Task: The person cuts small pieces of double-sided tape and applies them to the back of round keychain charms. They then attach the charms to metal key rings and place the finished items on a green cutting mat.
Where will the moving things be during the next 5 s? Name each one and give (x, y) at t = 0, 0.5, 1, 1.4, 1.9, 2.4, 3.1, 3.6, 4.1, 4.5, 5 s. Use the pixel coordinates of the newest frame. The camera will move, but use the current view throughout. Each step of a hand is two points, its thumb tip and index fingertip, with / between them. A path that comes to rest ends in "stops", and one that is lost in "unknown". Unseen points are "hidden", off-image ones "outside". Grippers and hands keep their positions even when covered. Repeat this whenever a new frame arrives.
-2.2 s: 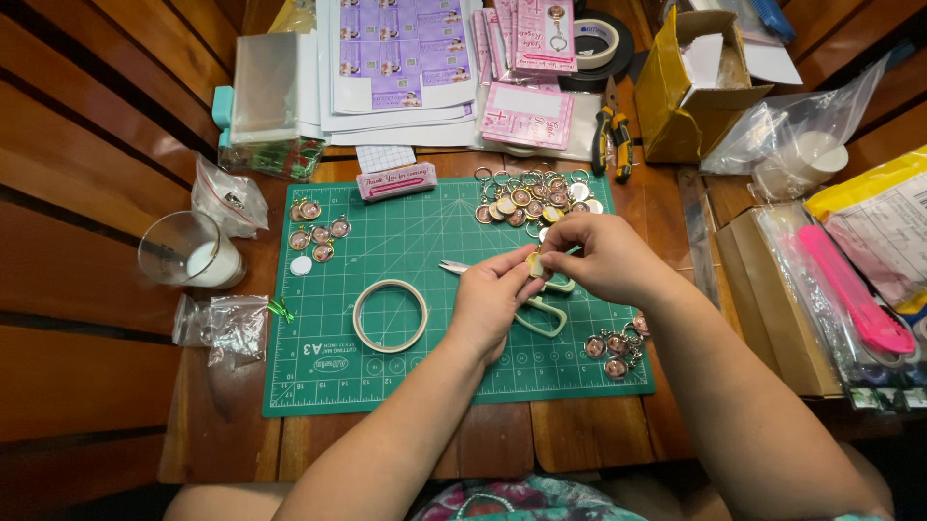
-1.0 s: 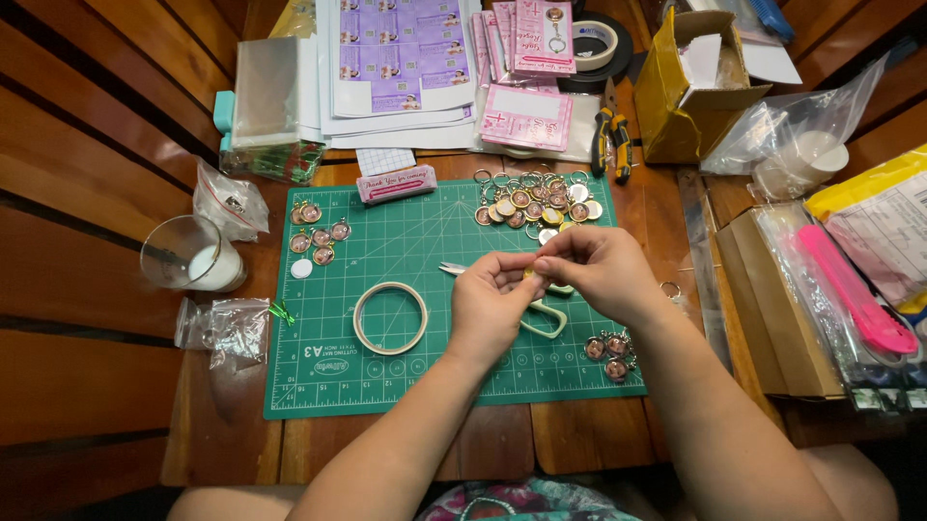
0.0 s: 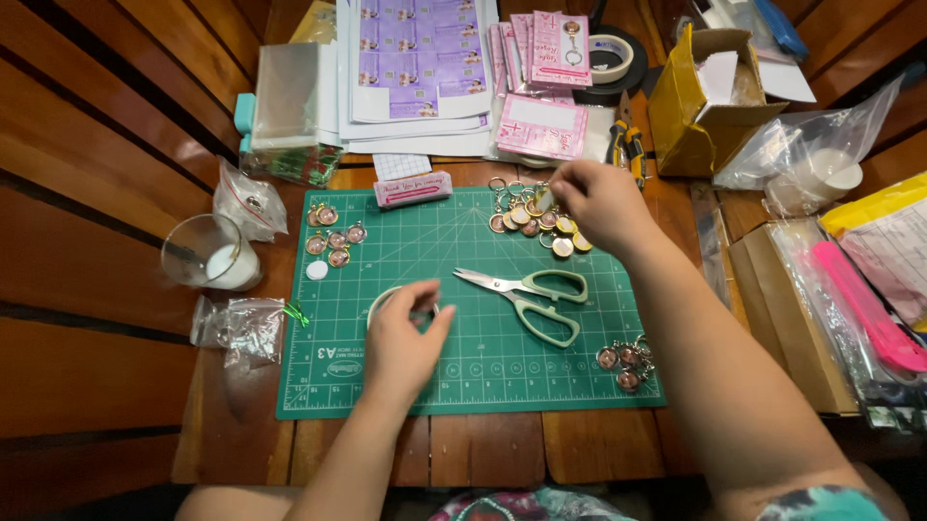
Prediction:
white double-sided tape roll: (400, 316) (397, 313) (468, 301) (471, 300) (469, 292) (477, 324) (472, 326) (469, 326) stops
light green scissors: (521, 291) (521, 291) (521, 291) (521, 291) (521, 291) (521, 291) (518, 302) (554, 302) (545, 291) (535, 286) (536, 288)
left hand: (453, 311)/(438, 283) (436, 324)/(424, 294) (474, 321)/(440, 265) (477, 320)/(469, 278) (479, 321)/(472, 267) (479, 295)/(472, 270) (477, 305)/(469, 272) (471, 300)/(465, 266) (476, 301)/(470, 266) (473, 302)/(471, 267) (468, 307)/(466, 268)
right hand: (551, 190)/(548, 189) (544, 201)/(535, 190) (488, 272)/(473, 260) (485, 322)/(474, 286) (488, 304)/(486, 290) (483, 272)/(480, 264) (542, 319)/(516, 285) (571, 325)/(543, 282) (554, 336)/(543, 276) (547, 327)/(534, 272) (543, 329)/(536, 275)

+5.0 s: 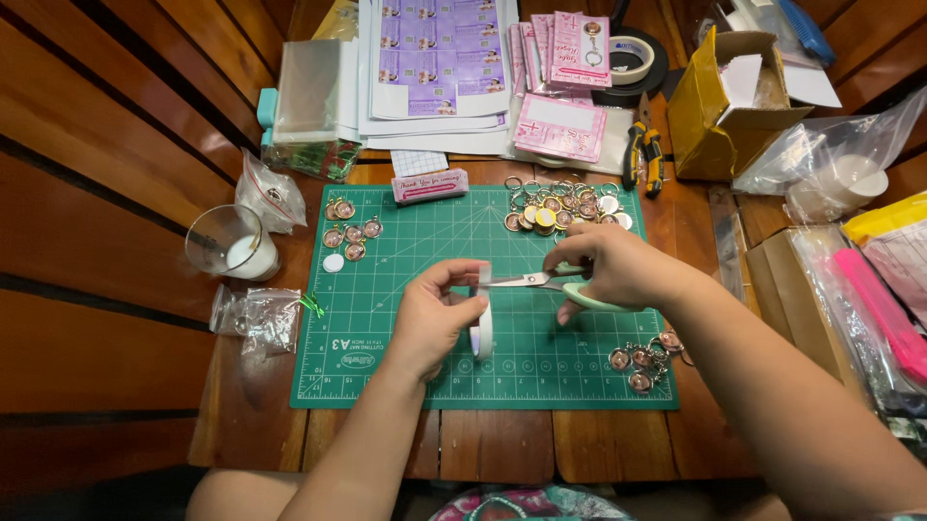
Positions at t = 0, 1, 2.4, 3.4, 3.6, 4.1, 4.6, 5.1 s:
white double-sided tape roll: (481, 326) (404, 313) stops
light green scissors: (555, 284) (545, 293) (515, 291) stops
round silver keychain charm: (618, 359) (618, 359) (630, 324) (566, 262) (565, 262) (572, 264) (577, 273) (555, 278)
small piece of tape: (485, 272) (527, 265) (706, 276) (566, 261) (561, 262) (568, 264) hidden hidden
left hand: (484, 303)/(483, 264) (517, 299)/(525, 263) (611, 324)/(625, 311) (573, 278)/(565, 239) (570, 273)/(563, 239) (567, 266)/(564, 241) (569, 263)/(567, 250) (557, 284)/(554, 252)
right hand: (558, 327)/(552, 273) (532, 268)/(531, 250) (716, 280)/(719, 272) (574, 261)/(574, 258) (575, 260)/(576, 257) (594, 253)/(588, 241) (583, 267)/(574, 256) (568, 265)/(567, 266)

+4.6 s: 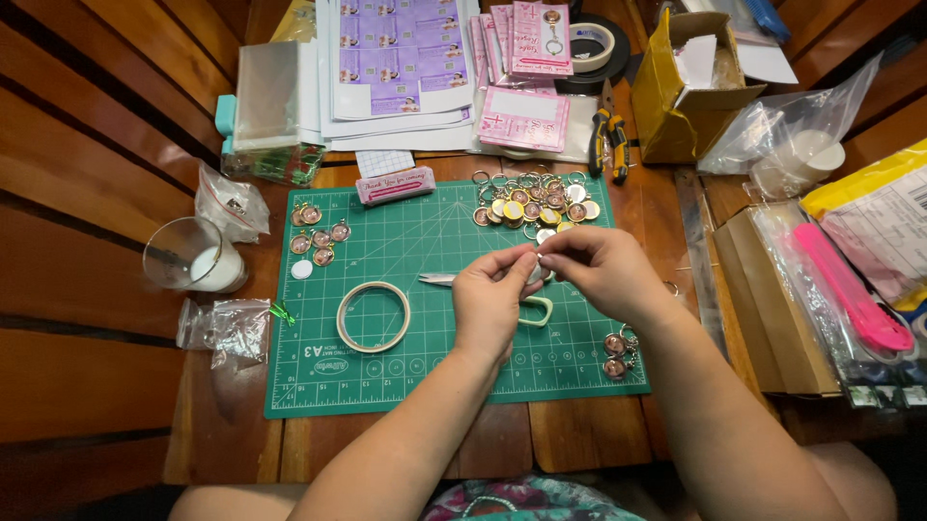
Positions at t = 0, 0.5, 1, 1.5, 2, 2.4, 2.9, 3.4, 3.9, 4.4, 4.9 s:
white double-sided tape roll: (374, 317) (374, 317) (369, 315) (392, 288) (433, 288) (443, 324) (453, 327) (458, 330) (457, 332) (457, 332) (419, 315)
light green scissors: (453, 281) (453, 281) (453, 281) (453, 281) (453, 281) (453, 281) (479, 298) (521, 297) (513, 293) (517, 291) (520, 275)
round silver keychain charm: (536, 266) (515, 273) (484, 214) (460, 216) stops
small piece of tape: hidden hidden hidden hidden hidden hidden hidden hidden hidden (461, 281) (433, 257)
left hand: (532, 256)/(530, 243) (520, 278)/(516, 246) (416, 318)/(382, 278) (406, 309)/(372, 261) (447, 298)/(428, 261) (446, 293)/(440, 279) (452, 313)/(449, 274) (456, 313)/(455, 276) (460, 310)/(461, 277) (459, 310)/(461, 276) (421, 309)/(428, 258)
right hand: (544, 259)/(535, 249) (530, 258)/(529, 259) (485, 197)/(490, 199) (465, 224)/(458, 213) (452, 281)/(448, 273) (473, 265)/(463, 247) (523, 317)/(498, 281) (547, 342)/(528, 269) (540, 336)/(520, 274) (538, 331)/(519, 278) (527, 314)/(517, 260)

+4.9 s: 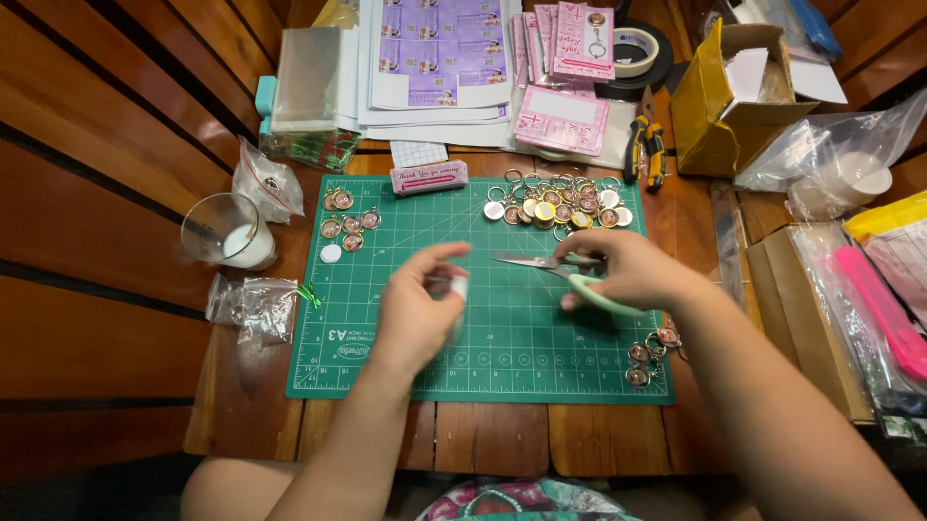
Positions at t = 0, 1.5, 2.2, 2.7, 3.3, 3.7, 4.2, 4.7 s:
white double-sided tape roll: (455, 304) (408, 300) stops
light green scissors: (566, 271) (537, 265) stops
round silver keychain charm: (637, 352) hidden (648, 349) (622, 315) (589, 271) (571, 273) stops
small piece of tape: (472, 247) (703, 229) (724, 275) (712, 282) (619, 281) (573, 271) (569, 272) hidden
left hand: (457, 298)/(467, 248) (641, 368)/(658, 349) (616, 340)/(638, 326) (635, 363)/(656, 328) (588, 289)/(587, 260) (574, 290)/(568, 254) (576, 285)/(568, 251) (575, 279)/(570, 256)
right hand: (560, 312)/(553, 258) (708, 244)/(717, 230) (733, 292)/(740, 278) (725, 299)/(730, 286) (632, 274)/(631, 269) (590, 269)/(586, 265) stops

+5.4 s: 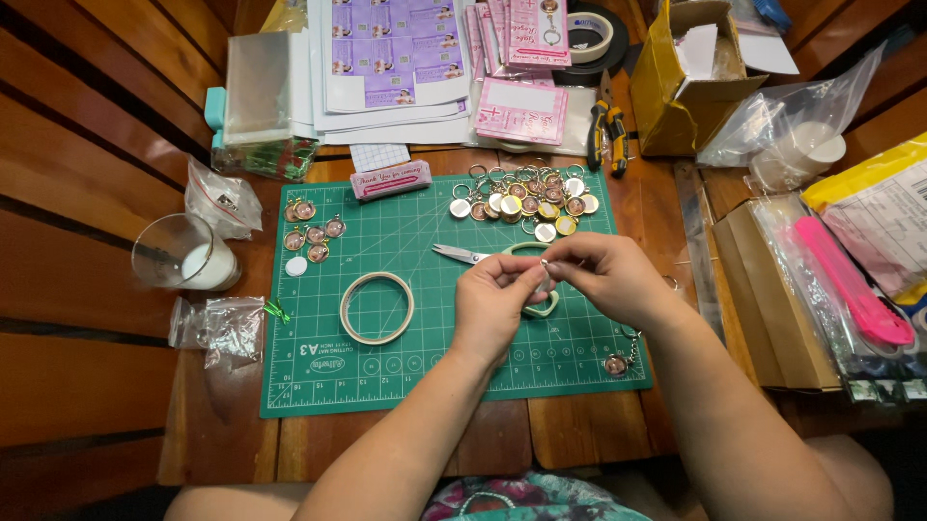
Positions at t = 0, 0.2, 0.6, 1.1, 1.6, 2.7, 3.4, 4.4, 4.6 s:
white double-sided tape roll: (377, 307) (377, 307) (377, 307) (361, 308) (442, 273) (476, 316) (478, 319) (479, 319) (463, 313)
light green scissors: (479, 260) (479, 260) (479, 260) (479, 260) (479, 260) (496, 274) (556, 282) (543, 275) (544, 261)
round silver keychain charm: (543, 271) (542, 273) (539, 229) (488, 206) (467, 204) stops
small piece of tape: hidden hidden hidden hidden hidden hidden hidden (478, 263) (461, 250)
left hand: (546, 267)/(540, 259) (544, 275)/(538, 265) (484, 293)/(462, 238) (411, 303)/(381, 265) (457, 294)/(426, 250) (476, 302)/(473, 267) (480, 294)/(477, 264) (480, 293)/(478, 258) (464, 293)/(458, 246)
right hand: (552, 265)/(537, 258) (548, 266)/(540, 262) (541, 218)/(534, 212) (496, 191)/(492, 185) (473, 268)/(458, 251) (531, 296)/(505, 260) (567, 325)/(548, 257) (557, 313)/(546, 262) (550, 303)/(539, 247)

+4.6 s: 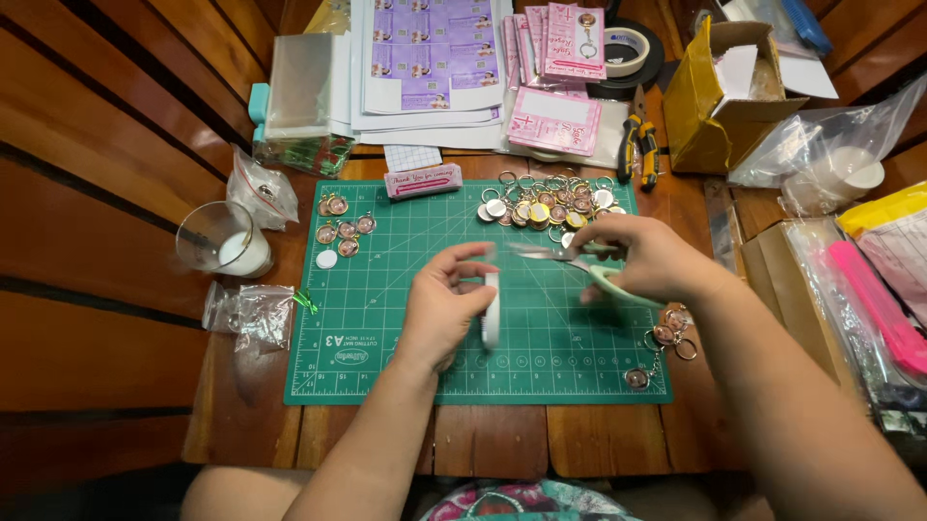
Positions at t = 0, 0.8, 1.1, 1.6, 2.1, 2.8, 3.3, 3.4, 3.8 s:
white double-sided tape roll: (491, 313) (418, 301) stops
light green scissors: (582, 263) (547, 277) (562, 280) stops
round silver keychain charm: (636, 379) (636, 379) (636, 379) (645, 375) (644, 366) (552, 276) stops
small piece of tape: (492, 250) (523, 259) (577, 270) (701, 258) (688, 278) (563, 275) (548, 274) stops
left hand: (493, 293)/(490, 247) (517, 298)/(518, 259) (568, 301)/(577, 264) (632, 399)/(639, 396) (622, 393)/(626, 386) (555, 290)/(554, 255) (550, 290)/(545, 249) stops
right hand: (578, 308)/(569, 252) (546, 264)/(542, 241) (580, 267)/(585, 262) (712, 262)/(719, 259) (698, 284)/(704, 280) (581, 263)/(580, 263) (560, 267)/(562, 270) stops

